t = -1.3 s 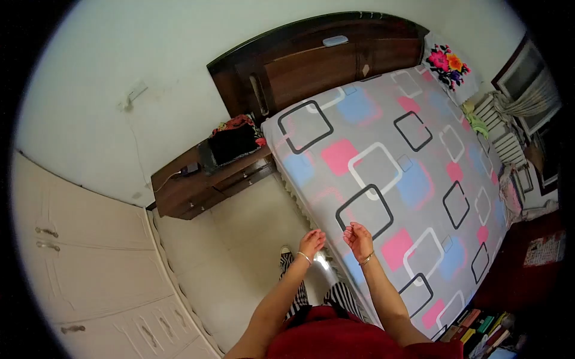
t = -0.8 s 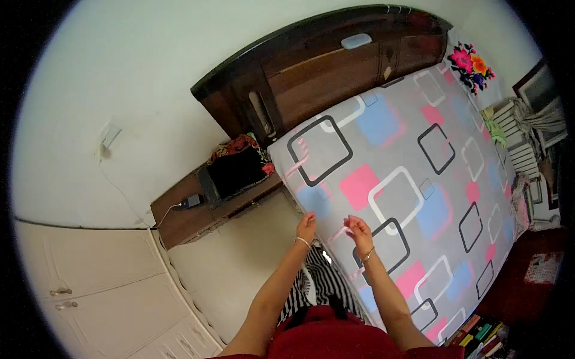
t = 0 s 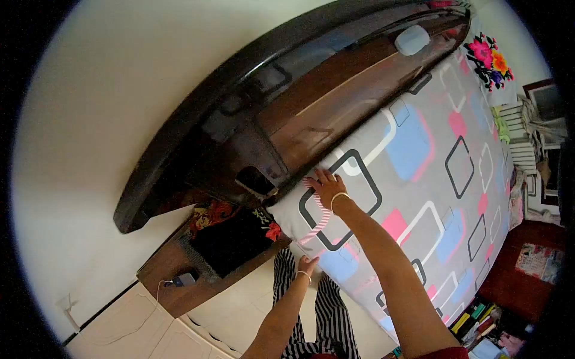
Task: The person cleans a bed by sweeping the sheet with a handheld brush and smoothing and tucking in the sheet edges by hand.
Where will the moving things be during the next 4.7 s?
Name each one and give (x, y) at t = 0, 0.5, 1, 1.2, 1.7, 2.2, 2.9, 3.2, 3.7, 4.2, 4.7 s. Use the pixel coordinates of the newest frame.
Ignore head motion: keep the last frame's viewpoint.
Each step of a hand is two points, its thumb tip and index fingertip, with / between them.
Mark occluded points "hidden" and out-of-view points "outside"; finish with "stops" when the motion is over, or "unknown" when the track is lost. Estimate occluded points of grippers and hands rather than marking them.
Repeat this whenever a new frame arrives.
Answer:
grey bed sheet with square pattern: (431, 197) (418, 189) (415, 186) (412, 185) (411, 184) (432, 188) (425, 170) (439, 181) (451, 199) (453, 209) (466, 218)
left hand: (318, 258)/(312, 256) (330, 257)/(321, 258) (329, 257)/(317, 257) (329, 256)/(317, 254) (328, 258)/(319, 258) (330, 256)/(322, 254) (324, 254)/(319, 247) (305, 253)/(304, 263) (320, 214)/(321, 200) (311, 258)/(319, 246) (316, 248)/(306, 243)
right hand: (321, 190)/(310, 177) (321, 191)/(317, 182) (317, 188)/(314, 178) (318, 195)/(310, 185) (315, 192)/(308, 182) (316, 173)/(318, 173) (318, 178)/(313, 169) (321, 190)/(316, 178) (332, 261)/(330, 249) (336, 301)/(333, 292) (354, 311)/(353, 300)

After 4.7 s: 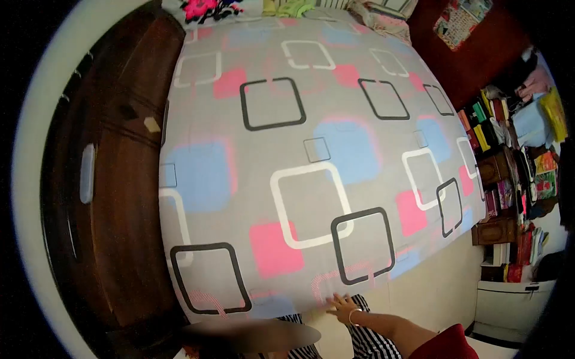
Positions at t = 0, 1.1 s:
grey bed sheet with square pattern: (301, 144) (499, 190)
left hand: (246, 316)/(243, 315) (403, 337)/(405, 332)
right hand: (338, 316)/(327, 311) (492, 299)/(484, 294)

